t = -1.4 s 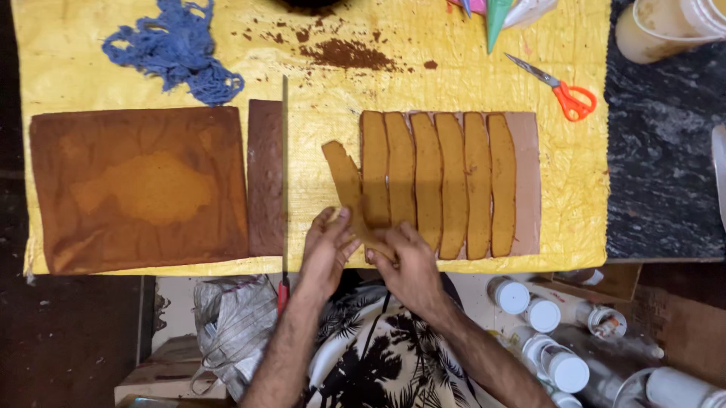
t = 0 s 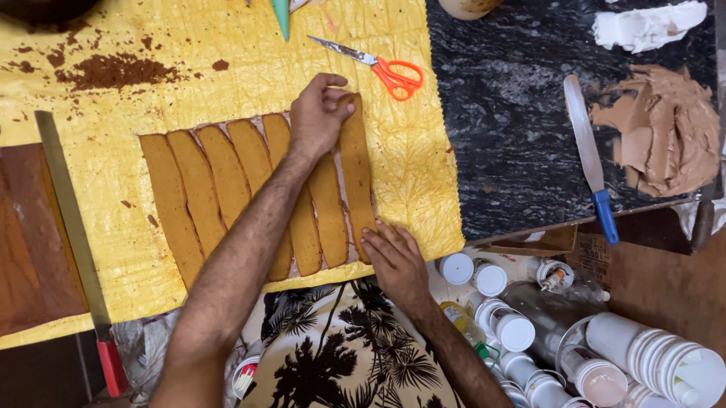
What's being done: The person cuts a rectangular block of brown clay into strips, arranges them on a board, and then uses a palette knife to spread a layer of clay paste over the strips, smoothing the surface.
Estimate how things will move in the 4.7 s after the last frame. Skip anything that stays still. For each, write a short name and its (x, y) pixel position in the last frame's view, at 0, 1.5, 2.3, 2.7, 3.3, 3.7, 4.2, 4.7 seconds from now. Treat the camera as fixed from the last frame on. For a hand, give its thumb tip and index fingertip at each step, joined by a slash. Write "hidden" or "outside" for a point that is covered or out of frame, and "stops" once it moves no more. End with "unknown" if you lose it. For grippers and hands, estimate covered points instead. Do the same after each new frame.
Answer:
long red-handled knife: (77, 244) (77, 244) (77, 244) (77, 244) (77, 244) (77, 244) (126, 249) (138, 231)
left hand: (350, 109)/(342, 87) (372, 234)/(356, 173) (369, 273)/(366, 203) (354, 276)/(335, 205) (361, 286)/(346, 222) (102, 310)/(59, 293) (43, 307)/(14, 278) (44, 254)/(23, 223)
right hand: (373, 251)/(365, 240) (430, 243)/(414, 230) (376, 213)/(364, 185) (393, 248)/(376, 211) (393, 271)/(373, 227) (364, 217)/(362, 202) (114, 376)/(141, 326) (127, 371)/(145, 365)

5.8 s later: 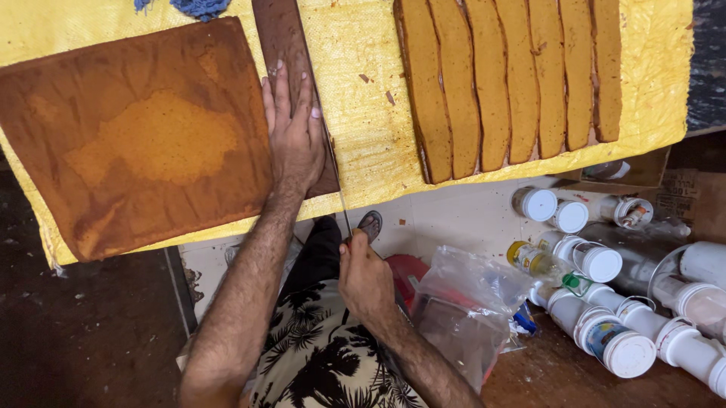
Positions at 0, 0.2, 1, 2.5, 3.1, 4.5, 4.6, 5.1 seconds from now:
long red-handled knife: (327, 136) (330, 138) (327, 141) (323, 140) (374, 58) (364, 91) (364, 79) (336, 109)
long dark brown block: (292, 85) (292, 85) (292, 85) (292, 85) (294, 88) (242, 80) (206, 69) (212, 80)
left hand: (314, 109)/(308, 75) (311, 109)/(308, 76) (311, 106)/(306, 75) (309, 108)/(305, 74) (311, 118)/(295, 72) (250, 85)/(217, 27) (219, 79)/(189, 20) (324, 101)/(316, 58)
right hand: (344, 247)/(353, 238) (345, 247)/(355, 243) (344, 242)/(357, 245) (339, 243)/(350, 244) (358, 177)/(371, 145) (380, 182)/(385, 174) (378, 179)/(386, 177) (355, 224)/(368, 216)

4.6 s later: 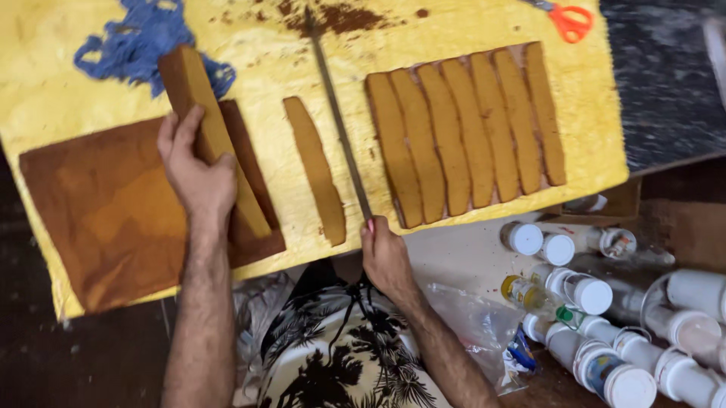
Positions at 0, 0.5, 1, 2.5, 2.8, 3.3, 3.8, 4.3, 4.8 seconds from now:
long red-handled knife: (344, 142) (322, 166) (324, 171) (325, 165) (329, 134) (338, 140) stops
narrow golden-brown strip: (315, 170) (315, 170) (315, 170) (310, 165) (307, 199) (506, 199) (625, 91) (610, 83) (614, 71)
left hand: (224, 153)/(200, 112) (311, 161)/(303, 128) (316, 165)/(302, 126) (292, 114)/(281, 94) (302, 166)/(302, 138) (441, 139)/(442, 107) (549, 58)/(545, 53) (531, 81)/(529, 58) (548, 142)/(534, 102)
right hand: (362, 224)/(369, 222) (345, 265)/(356, 257) (350, 274)/(361, 266) (350, 260)/(362, 259) (341, 231)/(370, 192) (440, 252)/(442, 223) (562, 152)/(563, 137) (556, 155)/(552, 147) (555, 164)/(555, 155)

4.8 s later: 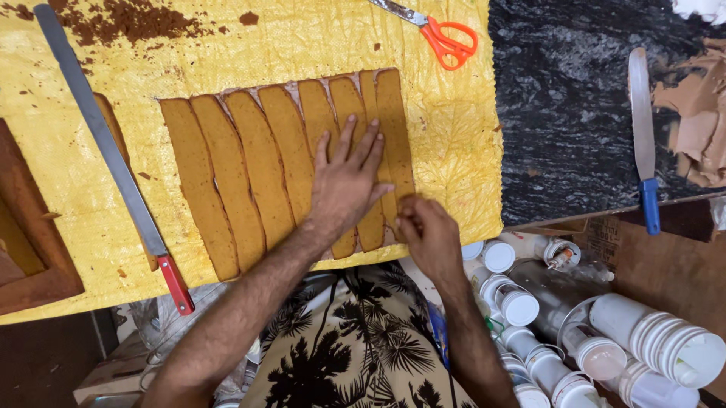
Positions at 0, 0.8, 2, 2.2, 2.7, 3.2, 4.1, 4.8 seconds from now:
left hand: (391, 189)/(376, 138) (396, 216)/(383, 157) (363, 211)/(357, 174) (363, 212)/(352, 172) (375, 210)/(369, 176) (368, 178)/(363, 143) (360, 166)/(337, 122) (223, 213)/(183, 184)
right hand: (395, 218)/(398, 206) (397, 232)/(403, 222) (363, 254)/(387, 203) (365, 248)/(383, 195) (377, 215)/(379, 182) (395, 181)/(374, 146) (381, 140)/(365, 82) (295, 206)/(310, 155)

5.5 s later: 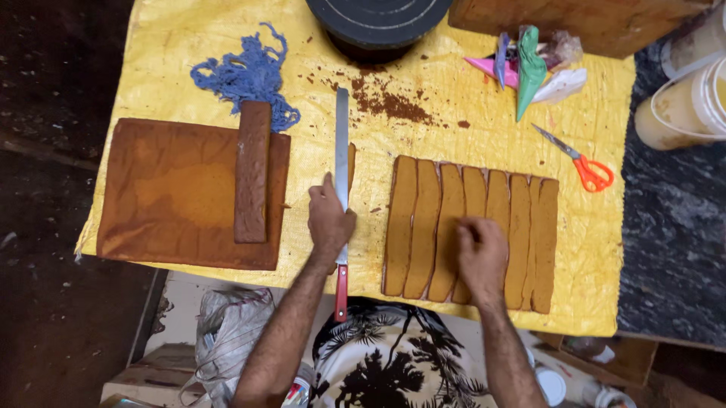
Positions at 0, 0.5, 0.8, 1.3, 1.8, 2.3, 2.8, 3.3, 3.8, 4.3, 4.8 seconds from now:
long red-handled knife: (341, 202) (341, 193) (335, 185) (308, 171) stops
thin tapered golden-brown strip: (352, 176) (352, 176) (348, 208) (357, 225) (470, 251) (460, 241) (424, 257) stops
left hand: (343, 213)/(325, 178) (348, 274)/(334, 254) (323, 272)/(300, 248) (365, 245)/(352, 207) (477, 258)/(477, 257) (499, 231)/(493, 234) (502, 216)/(481, 178) (505, 215)/(478, 174) (504, 229)/(486, 176) (500, 235)/(478, 179) (496, 233)/(457, 177)
right hand: (461, 227)/(462, 221) (361, 191)/(356, 176) (348, 170)/(370, 154) (364, 227)/(369, 196) (496, 246)/(495, 217) (504, 217)/(502, 203) (502, 178)/(495, 168) (493, 168)/(490, 164) (494, 192)/(495, 185) (507, 209)/(490, 193) (511, 206)/(485, 177)

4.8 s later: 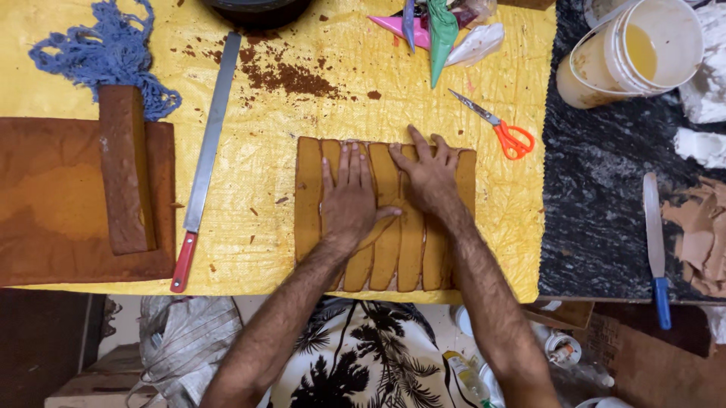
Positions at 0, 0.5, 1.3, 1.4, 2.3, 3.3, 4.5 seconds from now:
thin tapered golden-brown strip: (369, 235) (369, 235) (377, 243) (383, 242) (408, 188) stops
left hand: (401, 213)/(358, 154) (376, 203)/(349, 155) (407, 235)/(404, 216) (409, 234)/(405, 219) (438, 203)/(417, 154) (452, 219)/(434, 162) (463, 213)/(443, 158)
right hand: (420, 181)/(391, 151) (443, 200)/(431, 172) (413, 229)/(410, 217) (414, 228)/(417, 214) (450, 158)/(449, 153) (447, 152)/(451, 149) (441, 146)/(437, 141)

